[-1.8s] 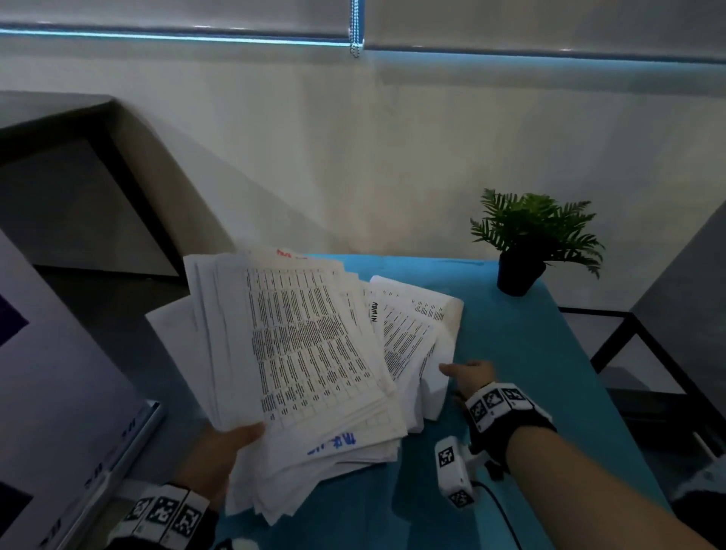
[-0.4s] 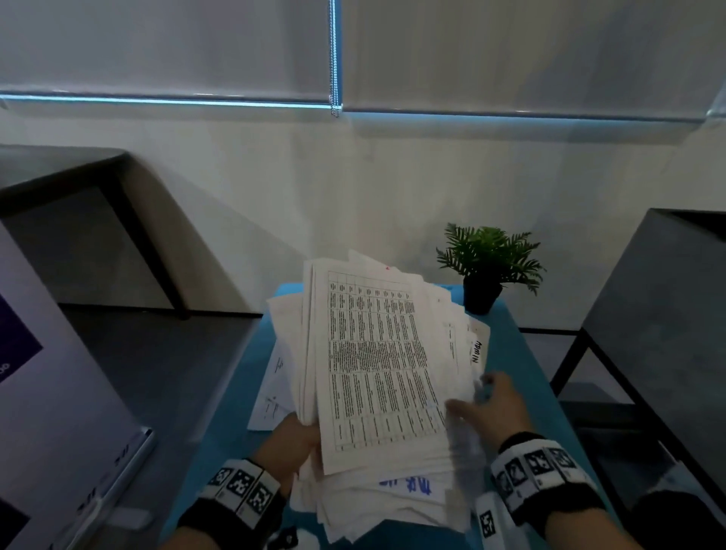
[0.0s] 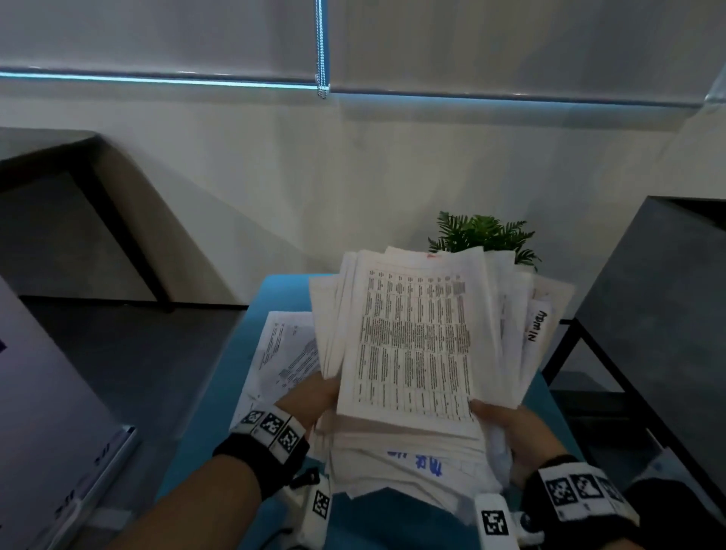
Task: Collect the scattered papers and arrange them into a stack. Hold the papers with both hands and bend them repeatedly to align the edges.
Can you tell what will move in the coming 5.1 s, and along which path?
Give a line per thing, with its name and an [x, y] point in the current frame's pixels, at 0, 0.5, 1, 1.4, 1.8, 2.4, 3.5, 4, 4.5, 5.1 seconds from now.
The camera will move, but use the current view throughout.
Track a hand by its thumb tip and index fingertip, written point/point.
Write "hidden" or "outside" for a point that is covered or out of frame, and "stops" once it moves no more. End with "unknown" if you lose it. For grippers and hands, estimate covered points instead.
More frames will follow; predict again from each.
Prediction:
thick stack of printed papers: [417, 369] [443, 367] [468, 366] [464, 366] [464, 364] [454, 369] [394, 376] [388, 359] [378, 339] [389, 341]
small bunch of printed sheets: [284, 365] [306, 388] [312, 411] [317, 413] [313, 406] [295, 410] hidden hidden hidden hidden
left hand: [359, 370]/[363, 367] [349, 443]/[336, 435] [292, 427]/[249, 393] [287, 422]/[265, 419] [267, 411]/[246, 381] [247, 400]/[236, 389] [331, 393]/[329, 383] [334, 399]/[334, 372] [326, 361]/[320, 340] [328, 372]/[329, 337]

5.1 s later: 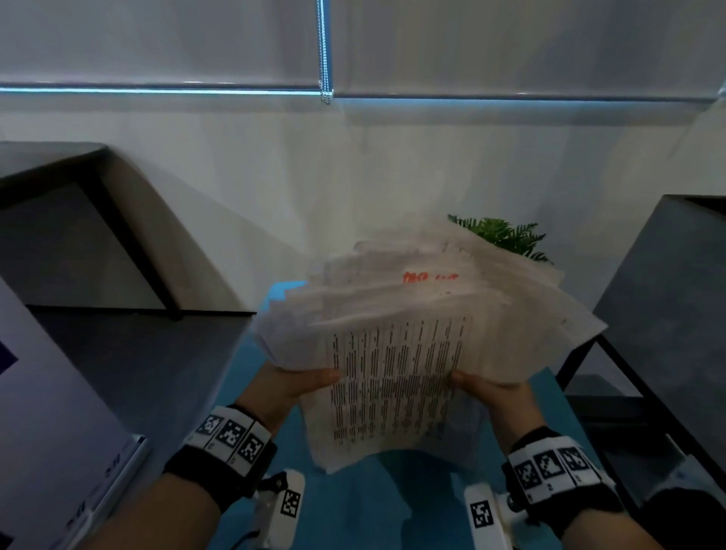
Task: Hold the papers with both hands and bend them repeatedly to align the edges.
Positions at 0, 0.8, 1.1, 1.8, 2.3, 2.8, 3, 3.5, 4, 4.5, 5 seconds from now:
thick stack of printed papers: [399, 352] [402, 366] [398, 358] [399, 362] [404, 369] [402, 369] [402, 371] [403, 364] [401, 363] [402, 368] [403, 370]
left hand: [337, 386]/[338, 348] [334, 374]/[334, 331] [337, 370]/[336, 329] [328, 372]/[328, 325] [344, 379]/[337, 330] [323, 358]/[325, 317] [307, 358]/[321, 333] [281, 320]/[324, 310] [348, 381]/[337, 349] [336, 369]/[331, 323] [342, 383]/[337, 341]
right hand: [451, 379]/[459, 352] [448, 395]/[452, 352] [455, 388]/[456, 352] [458, 391]/[457, 346] [448, 385]/[454, 357] [461, 379]/[465, 344] [459, 397]/[453, 353] [447, 380]/[452, 342] [441, 383]/[446, 348] [455, 374]/[456, 337] [442, 392]/[449, 350]

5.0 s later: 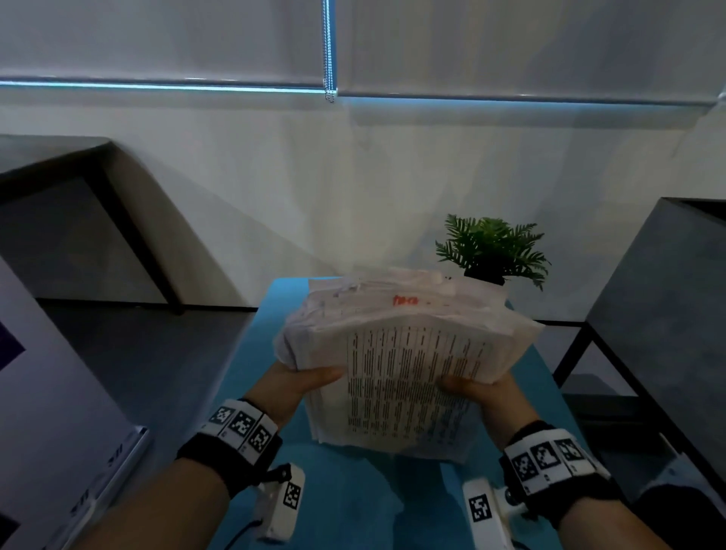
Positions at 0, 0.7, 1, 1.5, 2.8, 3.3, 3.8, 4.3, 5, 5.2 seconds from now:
thick stack of printed papers: [403, 363] [402, 345] [386, 381] [390, 366] [396, 371] [393, 372] [395, 370] [394, 373] [388, 384] [389, 380]
left hand: [344, 374]/[339, 334] [330, 315]/[307, 242] [359, 338]/[358, 314] [329, 351]/[319, 338] [329, 350]/[316, 330] [302, 315]/[309, 317] [295, 311]/[297, 313] [292, 322]/[290, 326] [299, 400]/[279, 382] [292, 389]/[303, 380]
right hand: [441, 384]/[448, 344] [465, 342]/[474, 355] [436, 332]/[438, 329] [446, 367]/[453, 357] [459, 378]/[470, 353] [468, 391]/[466, 354] [468, 389]/[463, 357] [468, 388]/[460, 353] [471, 383]/[462, 356] [474, 364]/[464, 343]

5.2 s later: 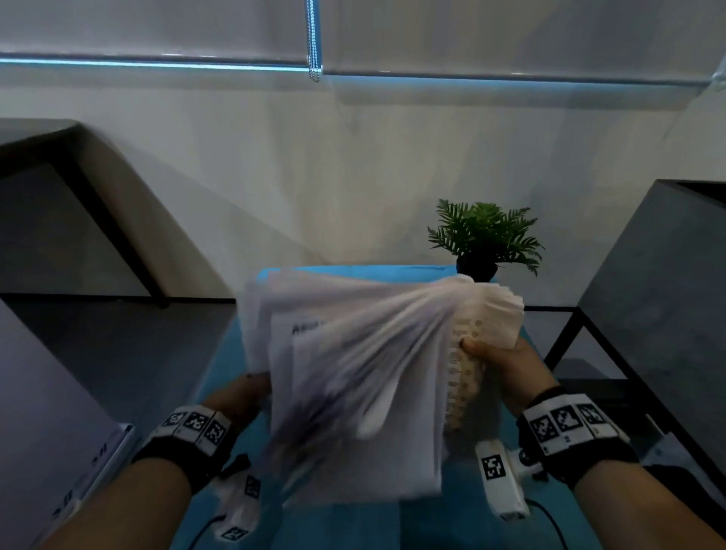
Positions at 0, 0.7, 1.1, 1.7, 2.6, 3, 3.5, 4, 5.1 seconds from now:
thick stack of printed papers: [380, 374] [384, 362] [387, 360] [384, 356] [399, 326] [392, 340] [384, 346] [384, 341] [375, 358]
left hand: [279, 385]/[290, 375] [315, 367]/[314, 345] [314, 364]/[313, 344] [348, 351]/[327, 256] [329, 334]/[329, 307] [335, 318]/[327, 297] [343, 356]/[338, 310] [335, 325]/[321, 284] [336, 343]/[327, 309]
right hand: [470, 356]/[458, 333] [457, 357]/[466, 337] [451, 352]/[465, 334] [452, 313]/[446, 304] [432, 355]/[437, 340] [433, 347]/[435, 330] [422, 349]/[427, 315] [436, 333]/[443, 305] [431, 300]/[443, 273]

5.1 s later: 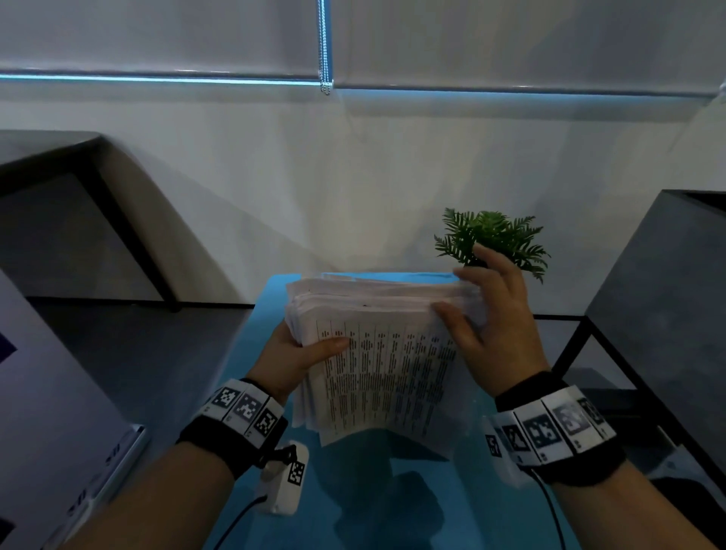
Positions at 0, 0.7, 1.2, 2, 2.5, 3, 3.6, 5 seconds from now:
thick stack of printed papers: [383, 361] [388, 362] [390, 349] [396, 357] [395, 352] [397, 365] [397, 362] [395, 370]
left hand: [346, 346]/[338, 314] [345, 346]/[339, 315] [345, 336]/[339, 323] [322, 262]/[319, 259] [343, 318]/[324, 284] [344, 338]/[337, 313] [375, 332]/[367, 258] [328, 351]/[315, 328]
right hand: [438, 305]/[450, 280] [484, 283]/[487, 285] [439, 345]/[447, 321] [430, 349]/[438, 326] [432, 358]/[439, 332] [438, 352]/[446, 330] [435, 338]/[435, 331] [474, 328]/[503, 301]

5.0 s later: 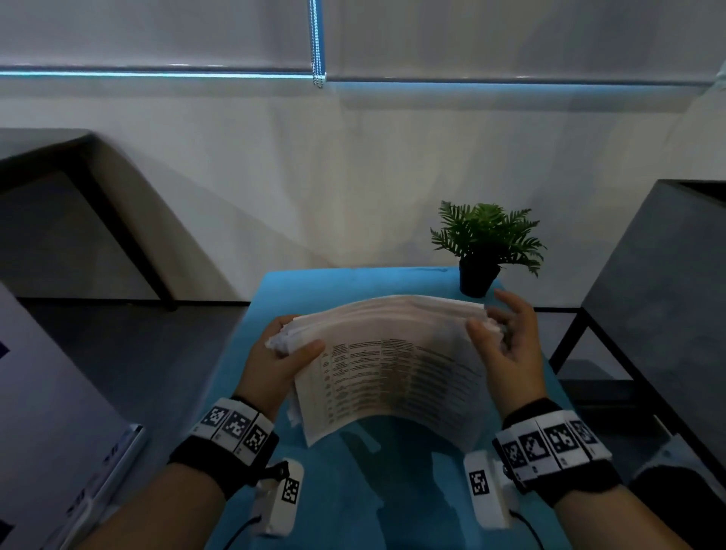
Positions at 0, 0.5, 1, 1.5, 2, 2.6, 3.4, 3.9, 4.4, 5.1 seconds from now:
thick stack of printed papers: [389, 365] [390, 365] [394, 371] [396, 366] [402, 361] [398, 367] [395, 379] [383, 365] [393, 380] [396, 352]
left hand: [321, 347]/[309, 325] [321, 352]/[314, 327] [321, 355]/[311, 323] [330, 359]/[323, 347] [316, 311]/[312, 313] [335, 379]/[315, 340] [331, 381]/[326, 352] [374, 348]/[361, 270] [348, 336]/[344, 332] [352, 316]/[348, 300]
right hand: [468, 322]/[497, 294] [473, 312]/[478, 305] [497, 315]/[507, 325] [457, 378]/[468, 349] [453, 365]/[473, 335] [453, 380]/[461, 347] [445, 382]/[458, 353] [431, 348]/[435, 344] [458, 357]/[454, 329] [450, 333]/[460, 307]

